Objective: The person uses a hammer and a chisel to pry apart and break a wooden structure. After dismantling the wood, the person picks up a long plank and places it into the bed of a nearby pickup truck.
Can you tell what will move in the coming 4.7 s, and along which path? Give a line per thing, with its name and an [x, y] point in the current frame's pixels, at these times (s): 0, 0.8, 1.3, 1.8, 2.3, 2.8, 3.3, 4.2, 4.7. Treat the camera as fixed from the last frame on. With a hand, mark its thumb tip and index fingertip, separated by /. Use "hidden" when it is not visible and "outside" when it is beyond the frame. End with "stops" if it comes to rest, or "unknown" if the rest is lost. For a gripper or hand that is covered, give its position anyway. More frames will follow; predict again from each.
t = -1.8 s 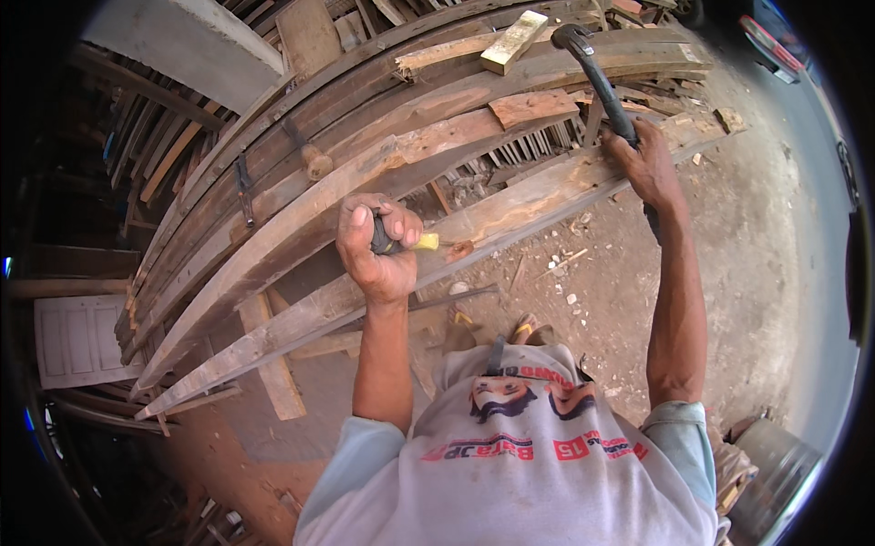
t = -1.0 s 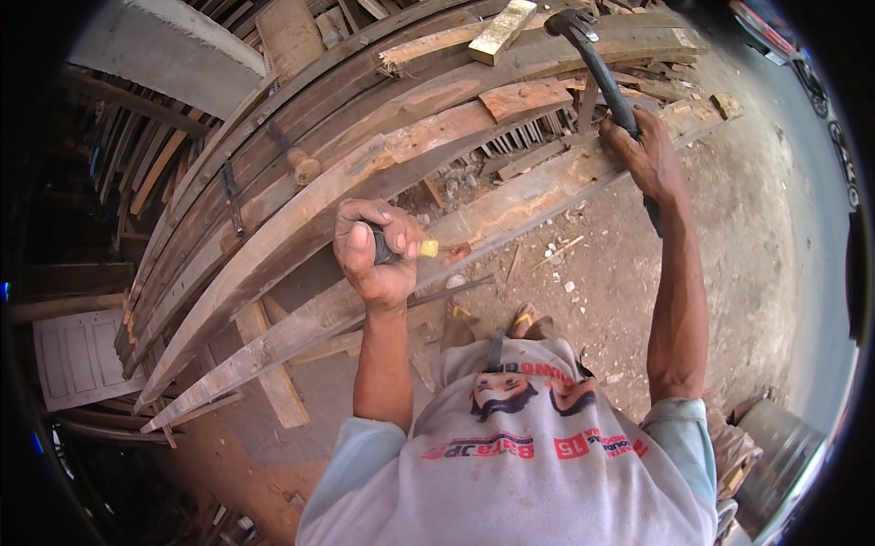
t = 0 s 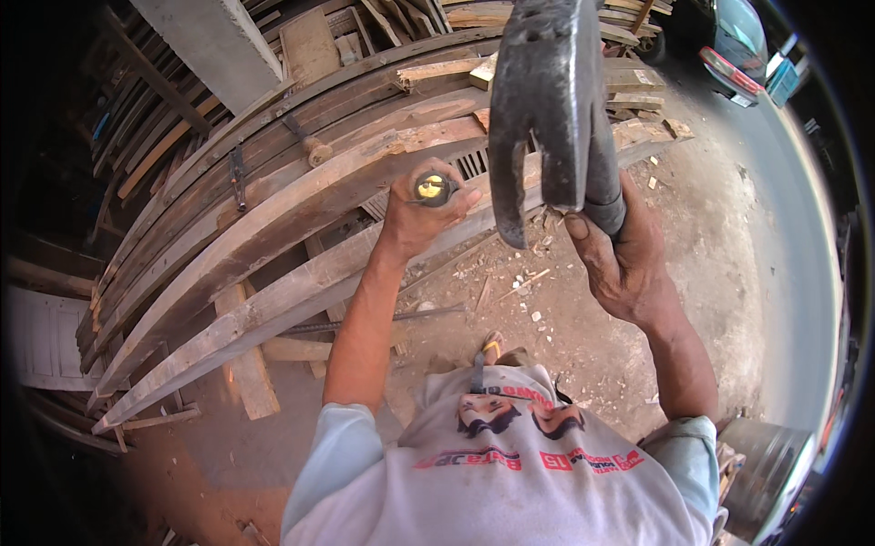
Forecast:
claw hammer with black grip: [574, 150] [476, 162] [502, 195] [518, 212] [537, 213] [565, 137] [534, 134] [540, 146] [552, 147]
yellow and black handled chisel: [433, 190] [439, 177] [470, 184] [475, 194] [473, 190] [455, 200] [421, 217] [427, 227] [433, 227]
left hand: [477, 197]/[458, 186] [481, 181]/[464, 180] [501, 192]/[481, 183] [503, 198]/[485, 189] [504, 206]/[487, 191] [488, 195]/[480, 193] [382, 204]/[387, 196] [389, 230]/[400, 223] [406, 241]/[411, 234]
right hand: [557, 222]/[578, 205] [524, 234]/[559, 221] [543, 260]/[569, 248] [545, 283]/[573, 269] [539, 275]/[563, 272] [555, 174]/[562, 170] [553, 164]/[554, 138] [556, 173]/[555, 144] [559, 172]/[558, 142]

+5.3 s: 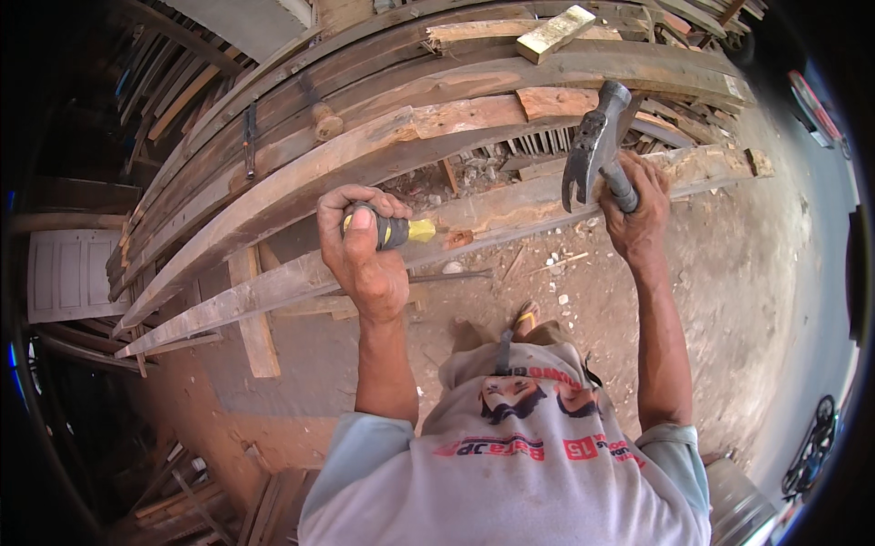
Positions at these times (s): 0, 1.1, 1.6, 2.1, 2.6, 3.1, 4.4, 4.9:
claw hammer with black grip: [607, 164] [609, 151] [603, 187] [515, 256] [518, 235] [644, 200] [621, 121] [634, 123]
yellow and black handled chisel: [396, 231] [404, 231] [443, 211] [456, 211] [468, 210] [448, 226] [396, 221] [398, 227]
left hand: [365, 215]/[370, 191] [447, 221]/[425, 202] [484, 225]/[462, 218] [502, 229]/[484, 204] [510, 228]/[490, 203] [483, 250]/[483, 215] [352, 184]/[364, 190] [381, 225]/[377, 191]
right hand: [607, 193]/[613, 157] [611, 185]/[616, 153] [582, 238]/[605, 229] [557, 306]/[596, 288] [552, 307]/[591, 291] [605, 232]/[612, 237] [616, 160]/[632, 156] [621, 161]/[634, 156]

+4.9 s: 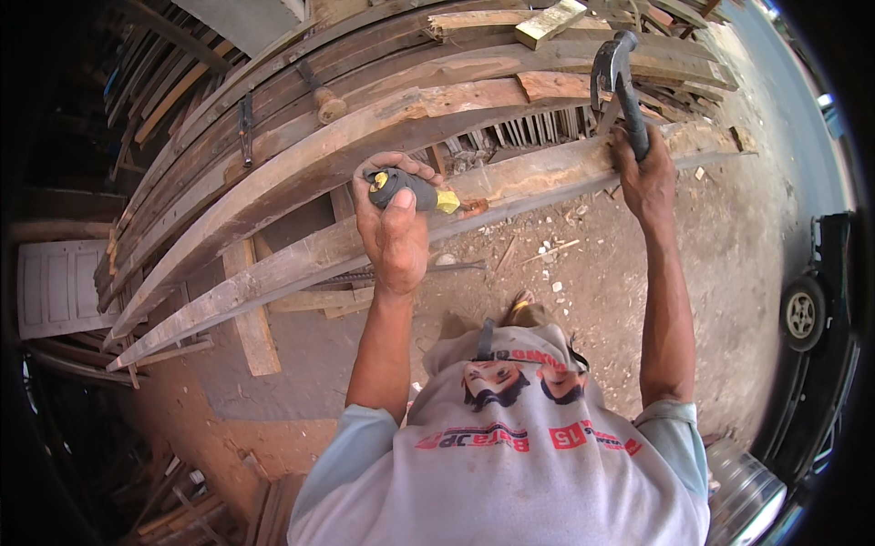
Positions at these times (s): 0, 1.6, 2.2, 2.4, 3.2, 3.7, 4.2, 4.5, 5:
claw hammer with black grip: [628, 101] [447, 190] [419, 178] hidden [463, 98] [633, 47] [550, 111] [532, 98] [537, 120]
yellow and black handled chisel: [417, 192] [451, 184] [455, 174] [456, 175] [455, 187] [458, 185] [426, 209] [426, 215] [418, 217]
left hand: [402, 190]/[394, 159] [474, 200]/[457, 170] [478, 197]/[461, 169] [478, 203]/[465, 177] [479, 209]/[465, 186] [483, 208]/[470, 187] [444, 223]/[392, 197] [428, 235]/[403, 220] [411, 239]/[391, 228]
right hand: [618, 136]/[628, 132] [506, 251]/[521, 206] [475, 248]/[491, 186] [319, 190]/[436, 28] [517, 254]/[531, 168] [539, 264]/[548, 181] [557, 152]/[575, 133] [542, 106]/[545, 94] [438, 236]/[418, 195]

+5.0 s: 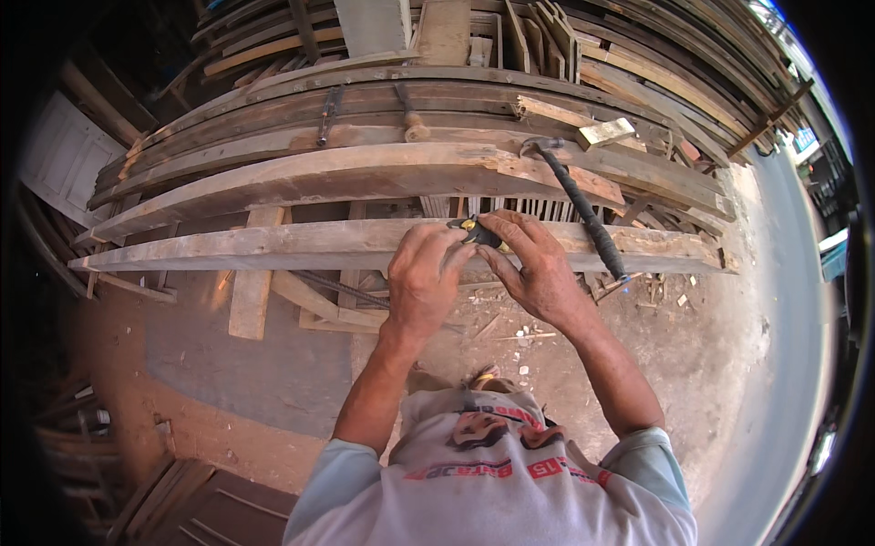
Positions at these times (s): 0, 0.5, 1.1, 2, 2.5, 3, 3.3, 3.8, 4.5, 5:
left hand: [468, 250]/[461, 233] [463, 243]/[456, 237] [468, 257]/[463, 252] [478, 257]/[472, 254] [477, 259]/[475, 251] [481, 247]/[464, 231] [477, 249]/[482, 213] [481, 249]/[486, 214] [464, 224]/[483, 216] [455, 219]/[477, 229]
right hand: [491, 253]/[490, 217] [485, 256]/[486, 220] [486, 256]/[481, 216] [481, 251]/[498, 245] [488, 244]/[497, 255] [497, 235]/[504, 253] [498, 235]/[500, 257] [500, 231]/[507, 247] [488, 220]/[499, 224] [498, 218]/[498, 235]

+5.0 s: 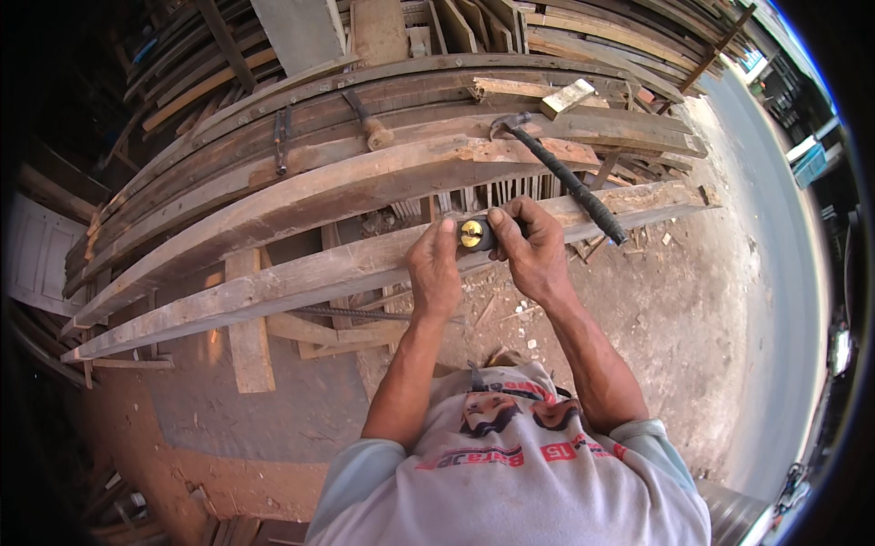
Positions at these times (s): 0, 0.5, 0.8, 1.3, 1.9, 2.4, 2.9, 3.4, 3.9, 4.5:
wide chisel with wooden handle: [369, 123] [369, 123] [369, 123] [369, 123] [369, 123] [375, 113] [367, 113] [429, 155] [662, 193] [541, 196]
left hand: [446, 221]/[469, 225] [447, 225]/[464, 230] [441, 230]/[449, 225] [435, 236]/[434, 234] [389, 141]/[363, 128] [404, 123]/[388, 108] [395, 114]/[377, 102] [408, 165]/[446, 151] [474, 240]/[470, 228] [463, 238]/[466, 241]
right hand: [493, 212]/[495, 228] [518, 220]/[520, 234] [565, 236]/[563, 249] [595, 267]/[592, 278] [617, 298]/[612, 311] [567, 333]/[563, 346] [556, 309]/[556, 319] [509, 203]/[539, 143] [691, 165]/[646, 143] [569, 176]/[532, 155]

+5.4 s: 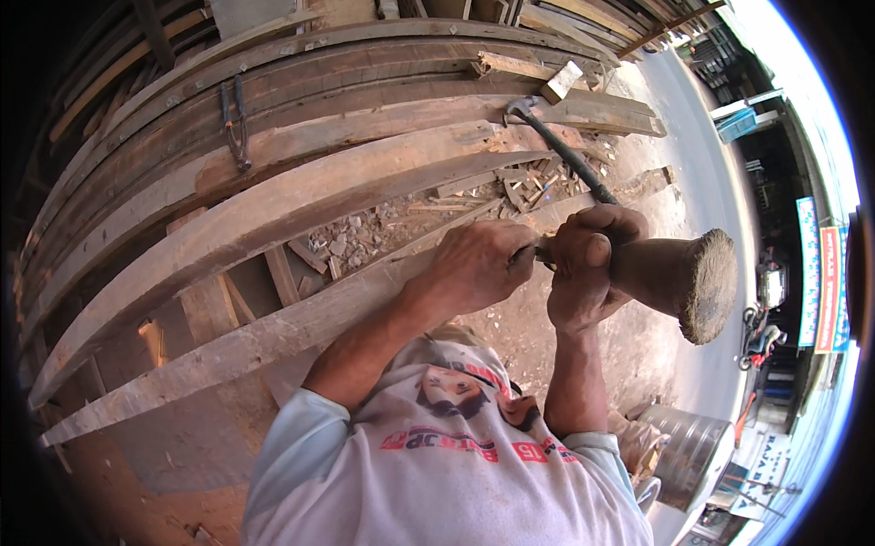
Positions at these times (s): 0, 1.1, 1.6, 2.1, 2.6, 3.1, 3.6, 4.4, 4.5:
yellow and black handled chisel: [541, 251] [566, 256] [560, 252] [559, 255] [560, 257] [563, 261] [592, 256] stops
wide chisel with wooden handle: [629, 266] [627, 312] [676, 316] [719, 306] [693, 320] [669, 340] [671, 288] [572, 211] [551, 209]
left hand: [530, 252]/[512, 252] [553, 248]/[553, 234] [547, 230]/[537, 230] [557, 229]/[539, 229] [565, 235]/[546, 225] [562, 235]/[549, 225] [603, 219]/[585, 213] [584, 169]/[544, 159] [576, 185]/[528, 151]
right hand: [589, 240]/[593, 214] [597, 326]/[626, 303] [650, 327]/[650, 284] [720, 318]/[701, 268] [677, 349]/[659, 293] [635, 370]/[632, 305] [663, 282]/[655, 259] [566, 200]/[570, 146] [546, 192]/[544, 141]

